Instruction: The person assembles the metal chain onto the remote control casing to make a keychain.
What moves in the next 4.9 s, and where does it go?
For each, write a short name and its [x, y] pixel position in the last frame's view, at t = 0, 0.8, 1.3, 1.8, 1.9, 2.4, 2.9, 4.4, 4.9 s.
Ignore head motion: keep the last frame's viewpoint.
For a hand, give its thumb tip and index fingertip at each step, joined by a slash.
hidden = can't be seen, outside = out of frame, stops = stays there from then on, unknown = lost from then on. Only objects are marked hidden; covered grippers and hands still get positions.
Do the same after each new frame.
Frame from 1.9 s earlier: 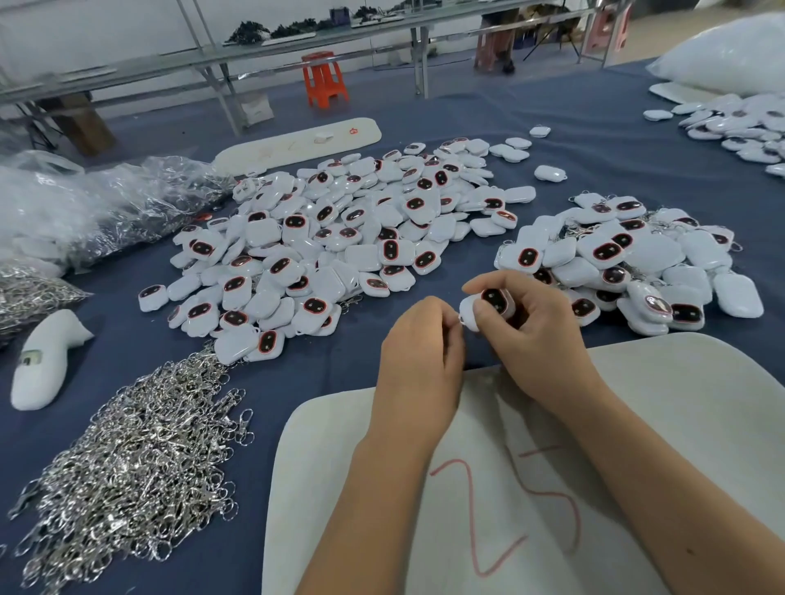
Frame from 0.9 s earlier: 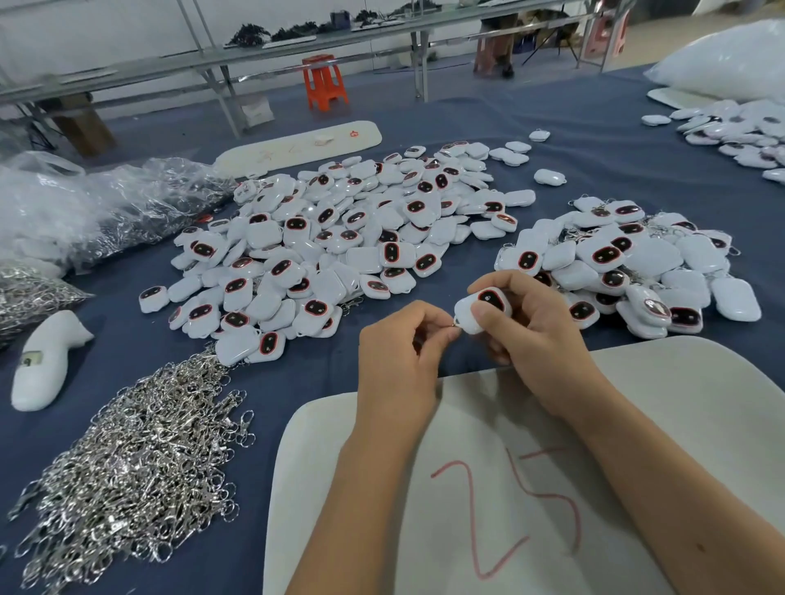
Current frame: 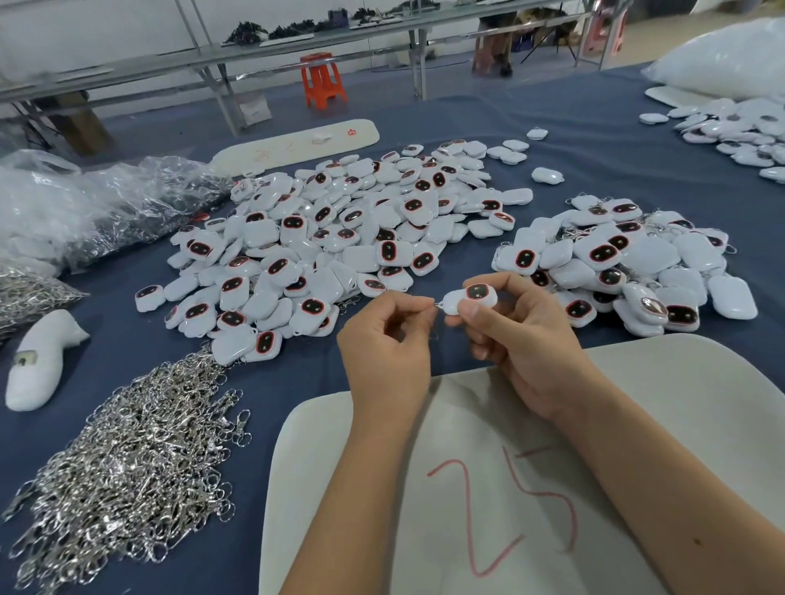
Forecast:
metal keychain clasp with chain: [435, 305] [438, 297] [441, 322] [441, 293] [440, 294] [423, 318] [432, 298] hidden hidden
white remote casing with red-black button panel: [309, 314] [309, 314] [309, 314] [309, 314] [309, 314] [309, 314] [309, 314] [309, 314] [287, 344]
left hand: [427, 312]/[434, 308] [428, 306]/[441, 310] [424, 324]/[433, 328] [442, 305]/[450, 300] [441, 306]/[448, 300] [431, 318]/[441, 324] [423, 308]/[430, 299] [490, 268]/[492, 255] [313, 317]/[319, 292]
right hand: [460, 304]/[466, 290] [468, 301]/[463, 278] [453, 313]/[455, 295] [468, 300]/[460, 271] [467, 298]/[459, 272] [465, 301]/[460, 276] [458, 305]/[454, 279] [551, 268]/[602, 222] [342, 349]/[322, 310]

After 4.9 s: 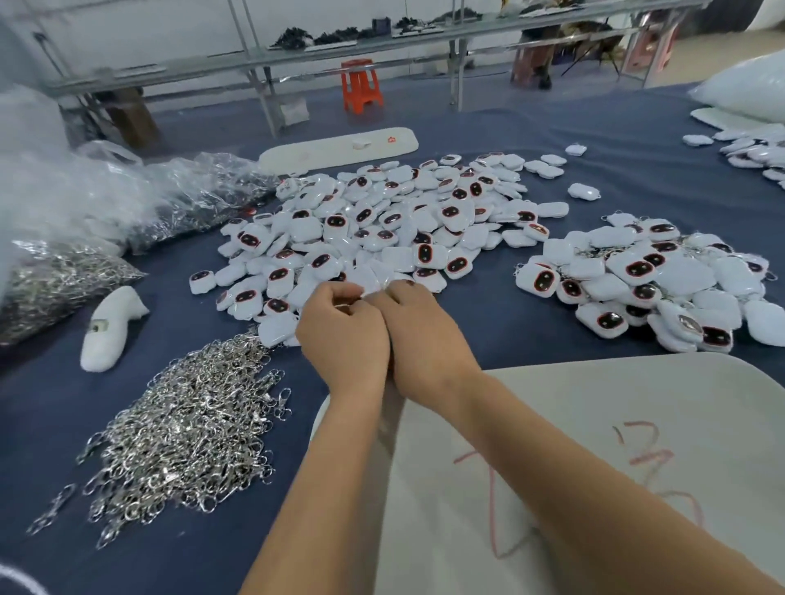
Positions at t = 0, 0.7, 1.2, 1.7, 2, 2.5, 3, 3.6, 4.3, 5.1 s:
white remote casing with red-black button panel: [326, 334] [293, 375] hidden hidden hidden [516, 329] [519, 327] [511, 336] [529, 327] [524, 330]
metal keychain clasp with chain: hidden hidden [333, 332] [465, 325] [475, 322] [475, 323] [475, 323] [473, 322] [480, 312] [476, 310]
left hand: [353, 310]/[361, 287] [282, 407]/[278, 396] [321, 313]/[314, 322] [439, 323]/[438, 312] [462, 330]/[470, 325] [471, 327]/[475, 332] [466, 326]/[472, 325] [464, 326]/[472, 320] [475, 322]/[478, 315] [470, 318]/[472, 314]
right hand: [377, 342]/[361, 305] [284, 387]/[288, 382] [341, 337]/[341, 349] [480, 326]/[478, 326] [479, 324]/[479, 327] [484, 323]/[479, 322] [484, 319]/[481, 324] [491, 327]/[482, 325] [496, 313]/[488, 308] [491, 312]/[481, 307]

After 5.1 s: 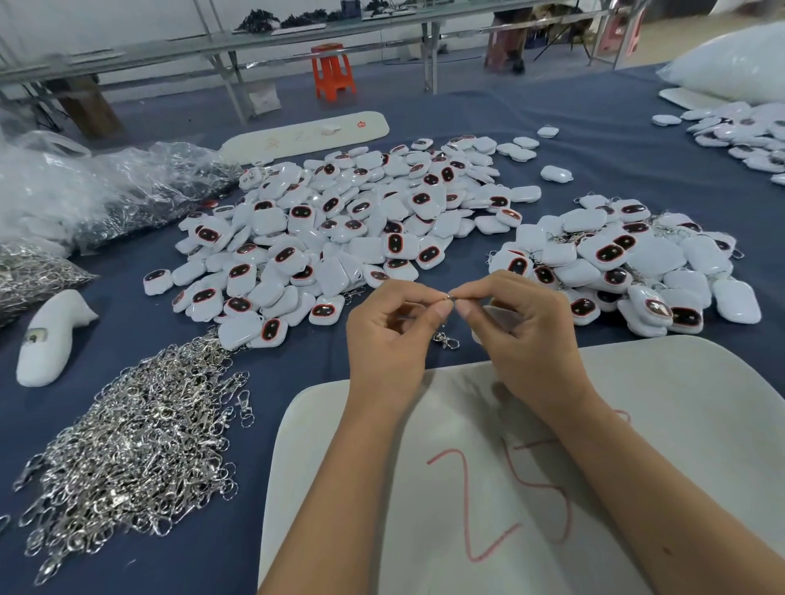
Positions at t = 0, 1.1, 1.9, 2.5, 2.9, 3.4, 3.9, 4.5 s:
white remote casing with red-black button panel: [497, 319] [488, 331] [487, 330] [497, 321] [489, 304] [485, 295] [483, 302] [484, 309]
metal keychain clasp with chain: [448, 299] [456, 311] [453, 308] [451, 315] [455, 322] stops
left hand: [442, 308]/[443, 304] [441, 307]/[457, 312] [437, 303]/[447, 309] [429, 310]/[446, 318] [426, 331]/[446, 328] [433, 321]/[450, 330] [430, 335]/[447, 331] [428, 331]/[447, 331]
right hand: [463, 301]/[453, 297] [463, 308]/[460, 314] [458, 308]/[454, 306] [464, 306]/[458, 306] [472, 299]/[489, 280] [486, 276]/[481, 285] [486, 293]/[472, 282] [478, 300]/[467, 293]

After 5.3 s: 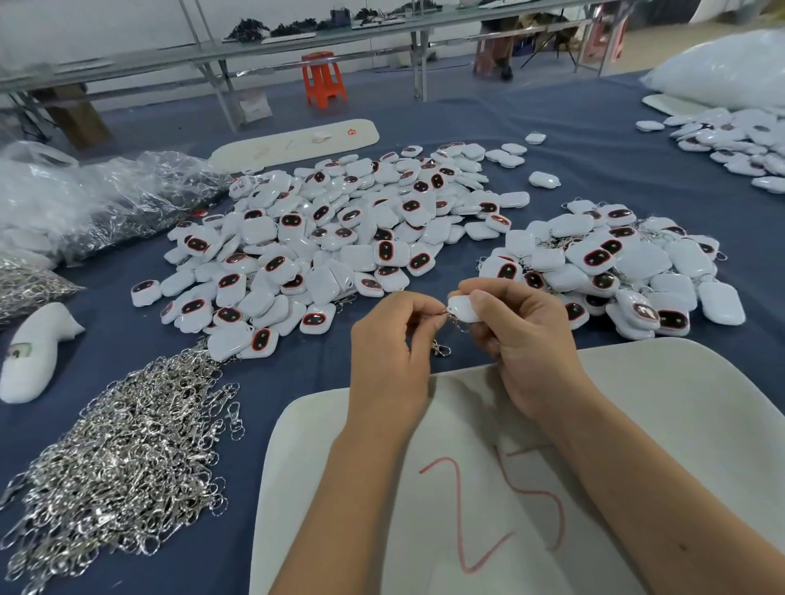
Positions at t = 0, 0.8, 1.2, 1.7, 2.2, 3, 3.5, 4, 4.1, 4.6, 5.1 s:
white remote casing with red-black button panel: [469, 308] [465, 298] [461, 300] [459, 308] [466, 292] [458, 303] [449, 310] [465, 308] [468, 306] [470, 306] [516, 270]
metal keychain clasp with chain: [451, 319] [442, 309] [439, 313] [429, 329] [444, 309] [429, 308] [423, 305] [436, 312] [416, 321] [421, 313] [471, 287]
left hand: [434, 316]/[445, 312] [426, 313]/[432, 303] [428, 312]/[429, 305] [410, 322]/[423, 321] [433, 304]/[446, 301] [422, 313]/[429, 308] [416, 309]/[418, 305] [418, 316]/[428, 318] [424, 314]/[434, 306] [427, 314]/[432, 309] [480, 283]/[487, 277]
right hand: [473, 299]/[463, 290] [475, 289]/[462, 278] [471, 291]/[461, 278] [450, 306]/[453, 292] [469, 291]/[464, 273] [446, 312]/[454, 288] [440, 311]/[431, 305] [457, 307]/[448, 300] [462, 304]/[448, 294] [461, 302]/[460, 291] [524, 262]/[529, 256]

